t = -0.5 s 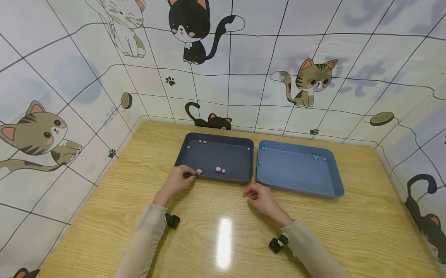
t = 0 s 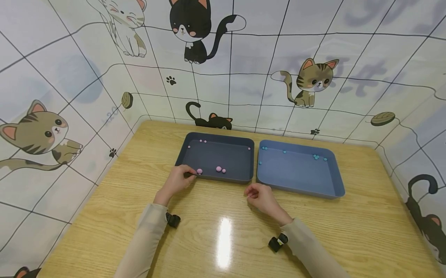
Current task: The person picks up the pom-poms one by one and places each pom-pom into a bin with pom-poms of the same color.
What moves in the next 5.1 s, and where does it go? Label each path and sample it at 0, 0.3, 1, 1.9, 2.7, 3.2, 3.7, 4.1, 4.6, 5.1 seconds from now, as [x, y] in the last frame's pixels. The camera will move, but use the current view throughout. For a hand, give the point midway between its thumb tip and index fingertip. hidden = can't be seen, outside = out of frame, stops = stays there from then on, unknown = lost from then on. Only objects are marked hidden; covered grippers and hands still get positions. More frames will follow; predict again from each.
small pink pom-pom: hidden hidden hidden [241, 170] [234, 163] [231, 155] [227, 169] stops
right hand: [249, 197] [250, 197] [248, 188] [244, 169] [236, 159] [233, 153] [236, 150] [243, 152] [253, 158] [263, 163]

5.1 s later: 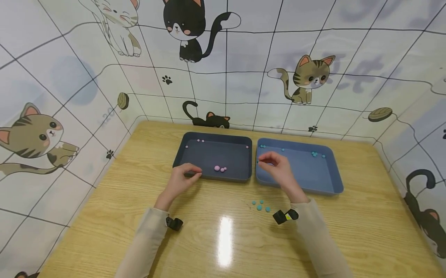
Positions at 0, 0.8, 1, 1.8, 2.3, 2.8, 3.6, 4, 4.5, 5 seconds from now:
left hand: [204, 174] [217, 176] [221, 177] [239, 187] [251, 197] [260, 201] stops
right hand: [261, 161] [285, 166] [291, 166] [301, 180] [304, 181] [304, 185] [304, 190] stops

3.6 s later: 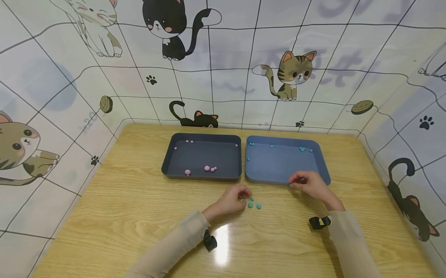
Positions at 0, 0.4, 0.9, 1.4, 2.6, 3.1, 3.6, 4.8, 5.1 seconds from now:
left hand: [250, 200] [249, 200] [249, 200] [252, 198] [270, 169] [276, 161] [278, 155] [273, 163] [271, 174]

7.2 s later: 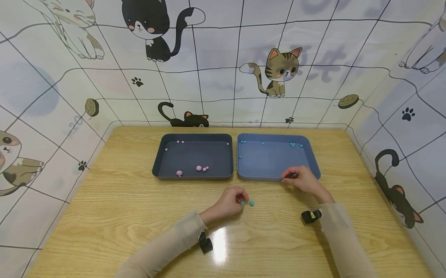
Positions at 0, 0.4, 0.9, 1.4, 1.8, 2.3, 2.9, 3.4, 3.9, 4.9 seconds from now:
large teal pom-pom: [242, 203] [246, 196] [250, 184] [253, 170] [255, 163] [258, 156] [264, 151] [265, 149] [271, 176] [271, 176]
left hand: [246, 203] [250, 196] [254, 183] [257, 169] [259, 161] [262, 155] [268, 149] [270, 147] [270, 147] [269, 150]

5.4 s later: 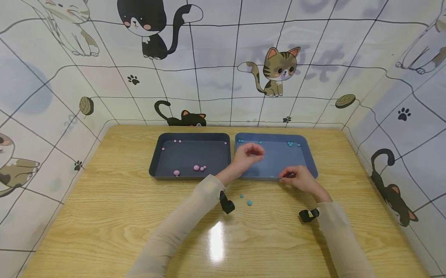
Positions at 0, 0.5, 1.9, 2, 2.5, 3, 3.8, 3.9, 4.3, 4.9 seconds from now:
small teal pom-pom: [242, 195] [242, 195] hidden hidden [242, 196] [242, 195] [248, 184] [250, 182] [253, 172] [255, 162]
left hand: [266, 155] [262, 167] [252, 194] [251, 195] [247, 196] [246, 195] [256, 185] [257, 183] [258, 173] [259, 162]

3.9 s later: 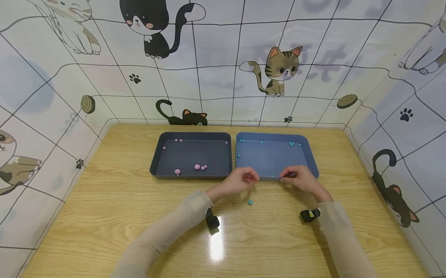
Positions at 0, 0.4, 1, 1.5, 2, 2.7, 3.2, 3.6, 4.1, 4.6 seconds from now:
small teal pom-pom: [251, 181] [254, 172] [256, 162] [259, 155] hidden hidden hidden hidden hidden hidden
left hand: [258, 183] [260, 173] [261, 162] [265, 155] [269, 148] [267, 150] [264, 155] [264, 161] [264, 172] [262, 187]

